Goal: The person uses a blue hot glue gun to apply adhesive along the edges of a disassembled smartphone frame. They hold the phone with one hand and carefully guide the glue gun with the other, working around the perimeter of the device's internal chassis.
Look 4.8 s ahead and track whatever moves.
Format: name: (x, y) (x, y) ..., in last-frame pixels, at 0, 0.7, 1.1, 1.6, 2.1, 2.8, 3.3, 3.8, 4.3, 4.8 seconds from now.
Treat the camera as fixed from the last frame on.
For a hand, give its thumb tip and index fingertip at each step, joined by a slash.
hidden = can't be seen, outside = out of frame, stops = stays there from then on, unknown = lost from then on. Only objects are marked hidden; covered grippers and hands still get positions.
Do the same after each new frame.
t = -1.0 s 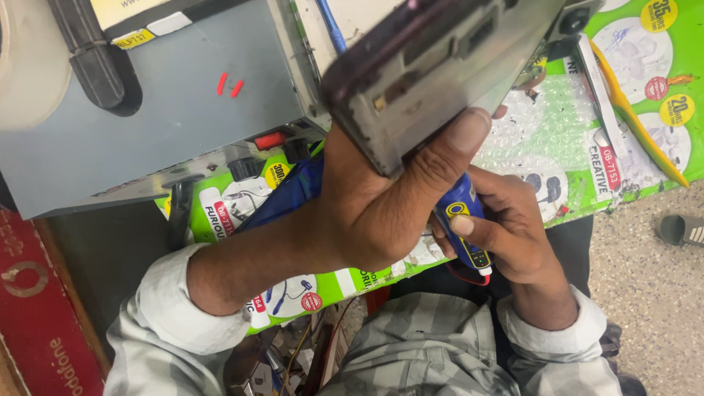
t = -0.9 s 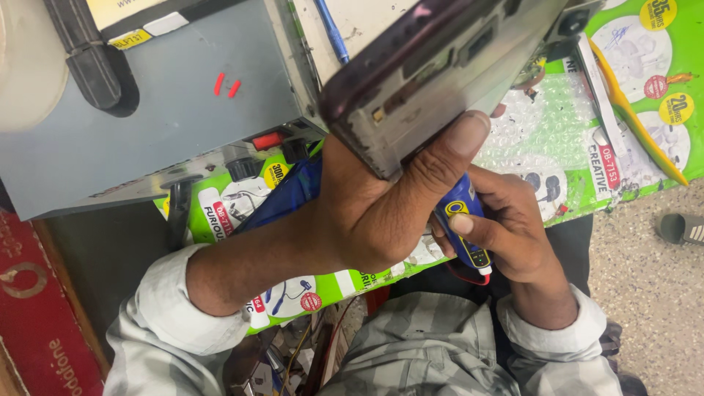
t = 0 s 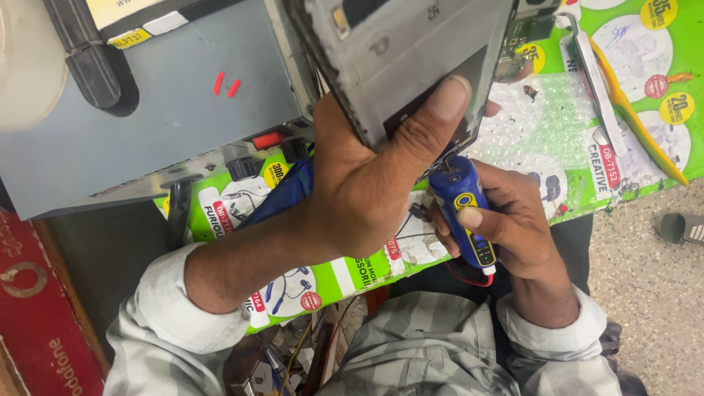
disassembled smartphone frame: (412, 61) (399, 58) (393, 59) (389, 59) (384, 54) (381, 56) (374, 61) (384, 62) (519, 118) (528, 168)
blue glue gun tool: (465, 212) (466, 213) (462, 214) (460, 214) (455, 214) (446, 217) (445, 216) (446, 214) (457, 232) (474, 261)
left hand: (456, 111)/(465, 87) (430, 77)/(455, 81) (421, 73)/(447, 72) (420, 69)/(446, 73) (405, 56)/(435, 47) (412, 59)/(445, 62) (409, 65)/(440, 66) (429, 78)/(452, 67) (484, 111)/(498, 84) (481, 122)/(497, 87)
right hand: (470, 215)/(434, 191) (470, 215)/(437, 199) (465, 219)/(436, 203) (461, 221)/(432, 202) (456, 221)/(431, 203) (441, 226)/(424, 208) (441, 224)/(421, 203) (445, 224)/(425, 204) (441, 220)/(419, 205) (448, 221)/(436, 182)

